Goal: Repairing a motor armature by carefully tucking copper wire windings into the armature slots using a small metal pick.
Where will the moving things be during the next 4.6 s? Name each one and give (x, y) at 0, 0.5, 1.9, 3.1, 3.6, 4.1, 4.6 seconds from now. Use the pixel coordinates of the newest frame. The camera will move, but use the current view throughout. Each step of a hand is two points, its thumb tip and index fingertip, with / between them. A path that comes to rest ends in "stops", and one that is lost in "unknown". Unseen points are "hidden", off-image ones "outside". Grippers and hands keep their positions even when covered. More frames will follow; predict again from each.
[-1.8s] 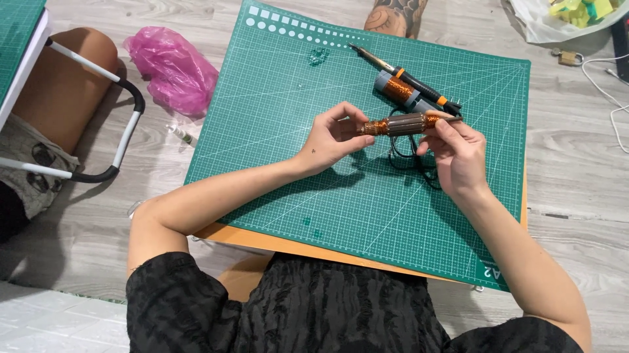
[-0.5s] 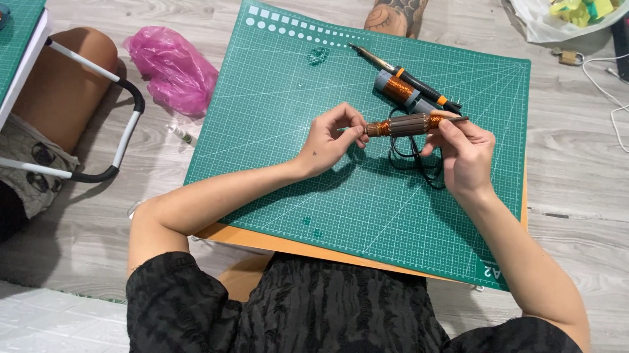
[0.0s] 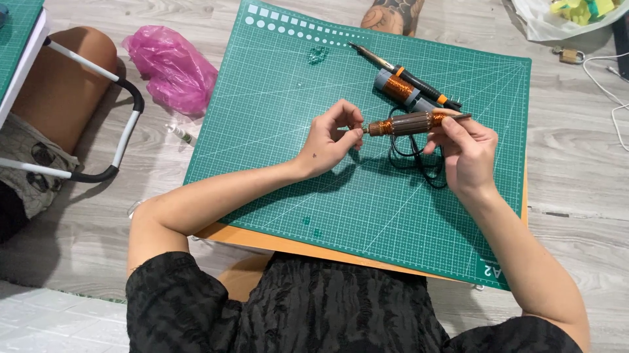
copper-wound motor armature: (411, 124) (411, 124) (407, 125) (432, 105) (434, 105) (429, 108) (409, 120)
left hand: (360, 128)/(362, 122) (349, 131)/(371, 125) (373, 143)/(377, 107) (358, 114)/(373, 104) (350, 107)/(361, 89) (355, 117)/(351, 110) (364, 130)/(355, 97)
right hand: (446, 118)/(437, 110) (446, 118)/(438, 109) (443, 119)/(434, 109) (469, 107)/(460, 98) (472, 107)/(462, 98) (467, 108)/(457, 99) (447, 118)/(438, 109)

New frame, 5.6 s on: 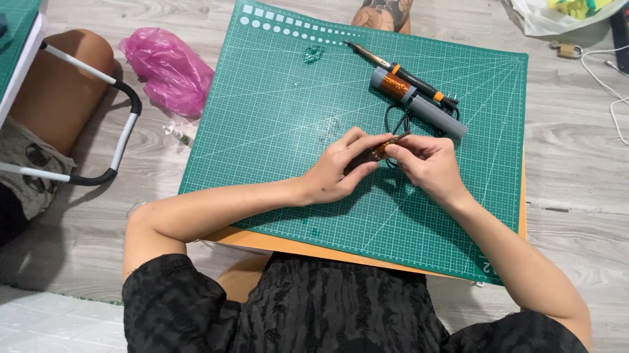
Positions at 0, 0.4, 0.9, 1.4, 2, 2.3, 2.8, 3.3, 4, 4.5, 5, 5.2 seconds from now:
copper-wound motor armature: (362, 159) (358, 158) (366, 176) (368, 179) (362, 159) (357, 152) (359, 155) (359, 153) (368, 176) (366, 176) (362, 159) (360, 156)
left hand: (376, 161)/(391, 135) (372, 160)/(388, 134) (378, 184)/(395, 163) (378, 188)/(398, 164) (376, 159)/(392, 143) (371, 153)/(382, 129) (374, 156)/(388, 134) (371, 154)/(385, 131) (379, 182)/(401, 168) (380, 180)/(401, 162) (374, 158)/(393, 142) (370, 153)/(391, 135)
right hand: (392, 148)/(386, 141) (391, 148)/(388, 144) (404, 152)/(401, 151) (406, 159)/(402, 162) (405, 154)/(395, 155) (412, 148)/(390, 148) (411, 148)/(392, 151) (409, 146)/(394, 151) (404, 157)/(403, 157) (399, 160)/(404, 165) (399, 154)/(396, 157) (406, 148)/(394, 151)

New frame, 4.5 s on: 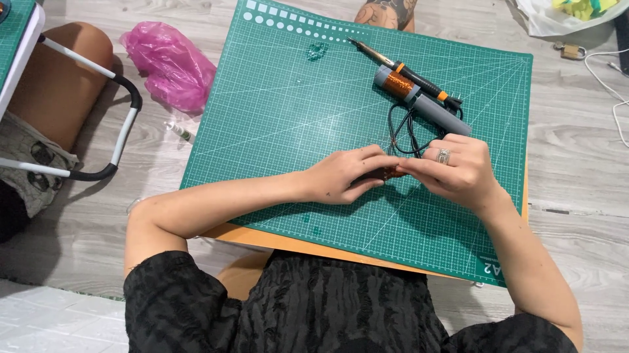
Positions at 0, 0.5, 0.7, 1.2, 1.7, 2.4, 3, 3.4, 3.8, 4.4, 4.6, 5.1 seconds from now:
copper-wound motor armature: (368, 175) (363, 157) (361, 154) (368, 165) (371, 179) (368, 175) (366, 169) (361, 154) (365, 167) (365, 179) (365, 178) (366, 171)
left hand: (381, 179)/(403, 161) (376, 157)/(395, 140) (372, 151)/(393, 134) (377, 170)/(402, 162) (378, 185)/(398, 165) (381, 180)/(403, 168) (380, 172)/(401, 161) (370, 150)/(393, 140) (374, 169)/(400, 156) (378, 185)/(400, 165) (377, 184)/(398, 172) (378, 171)/(399, 166)
right hand: (401, 159)/(406, 163) (401, 152)/(398, 156) (409, 146)/(396, 150) (409, 150)/(401, 150) (404, 159)/(408, 160) (405, 164)/(411, 167) (404, 159)/(410, 159) (406, 147)/(404, 147) (408, 148)/(400, 153) (400, 165)/(406, 165) stops

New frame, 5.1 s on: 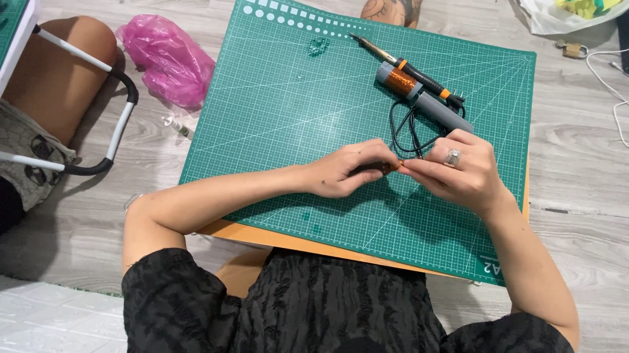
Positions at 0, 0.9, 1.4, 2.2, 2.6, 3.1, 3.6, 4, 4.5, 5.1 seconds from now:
copper-wound motor armature: (368, 169) (368, 176) (366, 175) (366, 176) (369, 174) (367, 163) (364, 155) (367, 174) stops
left hand: (380, 168)/(401, 164) (377, 178)/(399, 176) (376, 180)/(399, 159) (380, 181)/(403, 173) (381, 177)/(406, 170) (376, 161)/(400, 159) (369, 155)/(393, 145) (375, 177)/(401, 167) (375, 186)/(397, 160) (378, 183)/(399, 174)
right hand: (406, 162)/(410, 164) (406, 157)/(411, 159) (402, 159)/(410, 159) (402, 161)/(412, 165) (405, 165)/(411, 167) (411, 156)/(414, 159) (413, 139)/(403, 148) (402, 153)/(401, 154) (404, 161)/(412, 160) (406, 163)/(415, 162)

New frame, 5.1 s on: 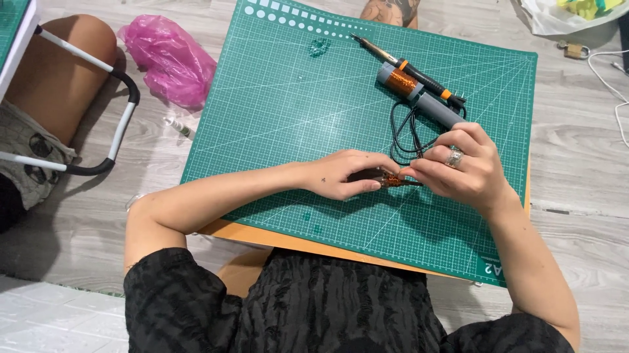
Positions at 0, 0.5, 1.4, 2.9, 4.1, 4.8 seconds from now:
copper-wound motor armature: (368, 177) (368, 173) (366, 139) (364, 173) stops
left hand: (379, 183)/(401, 174) (379, 172)/(403, 169) (365, 135)/(382, 126) (382, 182)/(395, 170) (383, 182)/(390, 176) (384, 181)/(384, 168)
right hand: (408, 163)/(416, 162) (416, 171)/(427, 177) (412, 141)/(407, 139) (394, 162)/(387, 166) (399, 164)/(400, 161) (395, 166)/(396, 160)

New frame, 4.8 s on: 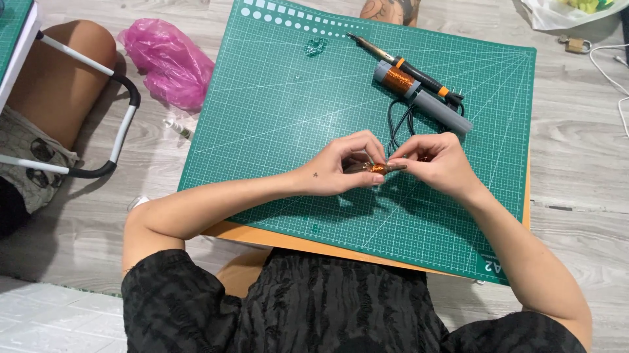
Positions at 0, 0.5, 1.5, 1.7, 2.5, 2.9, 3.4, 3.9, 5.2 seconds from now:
copper-wound motor armature: (358, 169) (356, 174) (351, 178) (352, 177) (353, 160) (351, 155) (356, 161) stops
left hand: (381, 180)/(381, 167) (383, 185)/(375, 176) (366, 178)/(364, 164) (363, 177)/(361, 164) (369, 158)/(371, 151) (368, 149)/(375, 139) (365, 151)/(380, 147) (379, 166)/(386, 147) (378, 163)/(386, 139)
right hand: (393, 164)/(394, 159) (383, 165)/(380, 163) (375, 160)/(377, 160) (374, 162)/(379, 161) (381, 152)/(381, 153) (388, 149)/(383, 148) (388, 157)/(384, 144) (386, 159)/(383, 146) (386, 153)/(384, 145)

